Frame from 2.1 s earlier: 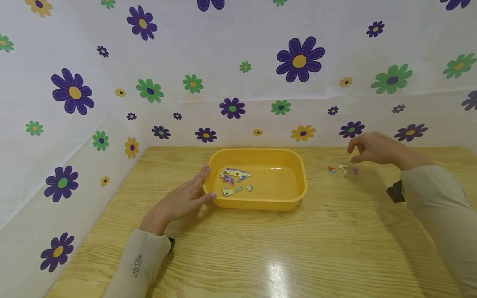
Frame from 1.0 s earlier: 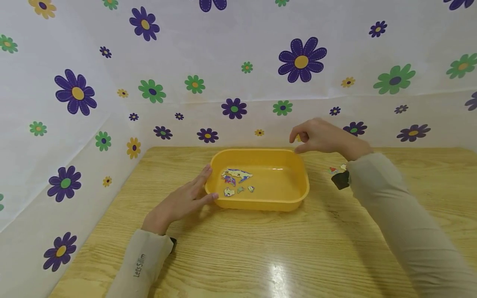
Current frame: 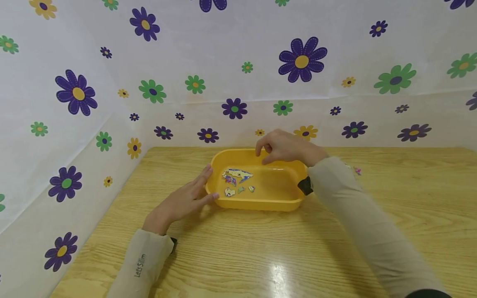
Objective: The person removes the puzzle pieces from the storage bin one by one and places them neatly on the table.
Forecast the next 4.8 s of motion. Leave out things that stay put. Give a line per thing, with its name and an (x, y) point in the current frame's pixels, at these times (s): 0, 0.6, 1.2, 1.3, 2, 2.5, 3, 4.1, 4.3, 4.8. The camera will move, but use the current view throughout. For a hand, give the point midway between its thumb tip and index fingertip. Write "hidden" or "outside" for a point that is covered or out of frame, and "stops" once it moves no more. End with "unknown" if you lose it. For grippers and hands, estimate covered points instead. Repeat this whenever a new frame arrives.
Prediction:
right hand: (261, 160) (252, 172) (252, 187) (253, 188) (253, 188) (252, 188) (252, 173) (292, 156) (300, 156) (318, 158)

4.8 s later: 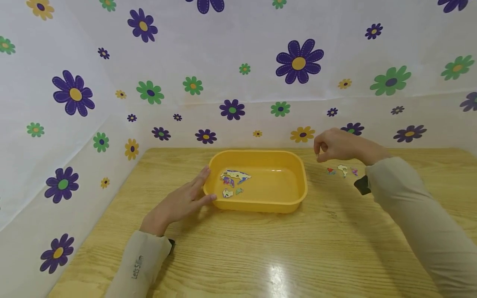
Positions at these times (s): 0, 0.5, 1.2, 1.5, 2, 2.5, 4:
right hand: (315, 159) (333, 160) (356, 166) (360, 168) (359, 162) (335, 153) (263, 158)

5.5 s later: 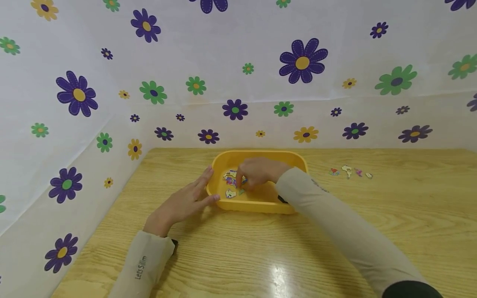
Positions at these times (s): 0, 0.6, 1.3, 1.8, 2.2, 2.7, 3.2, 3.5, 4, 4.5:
right hand: (245, 187) (247, 190) (246, 191) (249, 190) (252, 190) (253, 183) (259, 176) (264, 168) (279, 162) (299, 160)

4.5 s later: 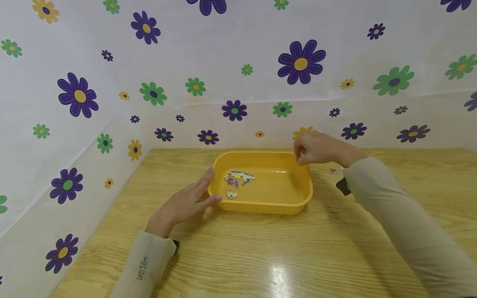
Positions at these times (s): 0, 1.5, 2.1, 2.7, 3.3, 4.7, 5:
right hand: (298, 160) (364, 167) (377, 172) (358, 157) (328, 151) (268, 162) (260, 166)

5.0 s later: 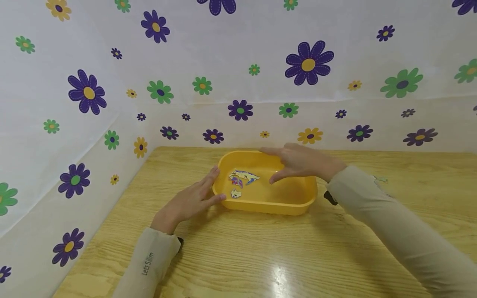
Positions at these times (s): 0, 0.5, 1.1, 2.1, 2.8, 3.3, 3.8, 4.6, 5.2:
rounded white puzzle piece with blue marking: (236, 194) (236, 194) (236, 194) (236, 194) (236, 194) (236, 196) (236, 196) (239, 183) (261, 164)
right hand: (265, 166) (257, 171) (242, 179) (238, 188) (241, 192) (241, 194) (239, 195) (244, 185) (263, 165)

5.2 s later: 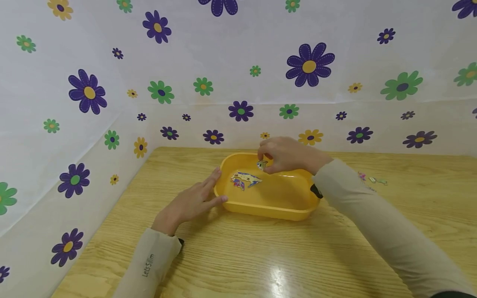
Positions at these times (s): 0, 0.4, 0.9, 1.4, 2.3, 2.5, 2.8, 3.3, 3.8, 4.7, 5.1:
rounded white puzzle piece with blue marking: (262, 165) (275, 165) (292, 163) (312, 159) (352, 163) (365, 166) (387, 173) (395, 185) stops
right hand: (263, 166) (275, 166) (292, 165) (310, 162) (348, 166) (361, 169) (381, 175) (393, 176) (337, 152) (268, 155) (260, 164)

